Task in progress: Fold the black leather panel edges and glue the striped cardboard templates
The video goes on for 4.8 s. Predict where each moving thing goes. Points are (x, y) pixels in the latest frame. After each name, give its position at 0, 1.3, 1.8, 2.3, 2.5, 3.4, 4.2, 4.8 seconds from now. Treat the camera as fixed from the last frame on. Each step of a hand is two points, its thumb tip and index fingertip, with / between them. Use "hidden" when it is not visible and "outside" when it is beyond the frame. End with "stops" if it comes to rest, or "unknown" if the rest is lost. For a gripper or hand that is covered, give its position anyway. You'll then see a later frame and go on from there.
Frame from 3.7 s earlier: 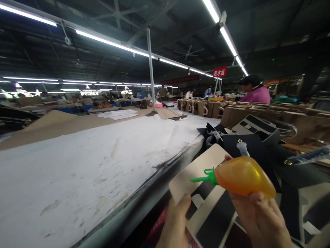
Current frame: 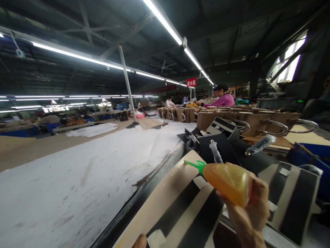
orange glue bottle with green nozzle: (227, 182) hidden (268, 171) (236, 155) (240, 169) (232, 189) (219, 202) (207, 188)
striped beige and black leather panel: (217, 150) (217, 150) (217, 150) (227, 156) (200, 167) (179, 186) (163, 166) (148, 173)

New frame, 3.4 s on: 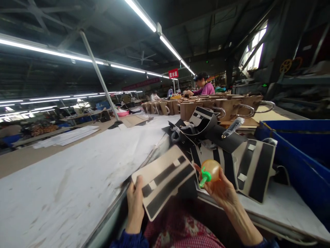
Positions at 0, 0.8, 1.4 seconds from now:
orange glue bottle with green nozzle: (210, 172) (200, 186) (190, 175)
striped beige and black leather panel: (164, 179) (145, 163) (129, 173)
left hand: (145, 174)/(146, 173) (129, 175)/(129, 174) (111, 187)/(109, 186)
right hand: (216, 169)/(203, 163) (206, 182)/(194, 179) (195, 171)/(187, 170)

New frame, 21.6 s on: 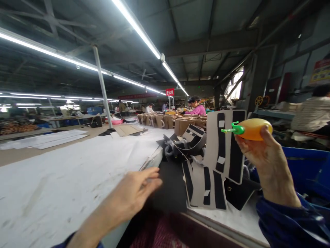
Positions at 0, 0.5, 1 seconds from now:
orange glue bottle with green nozzle: (254, 130) (194, 159) (198, 172)
striped beige and black leather panel: (225, 145) (198, 170) (163, 202)
right hand: (259, 123)/(251, 121) (197, 154)/(190, 152) (200, 178)/(196, 159)

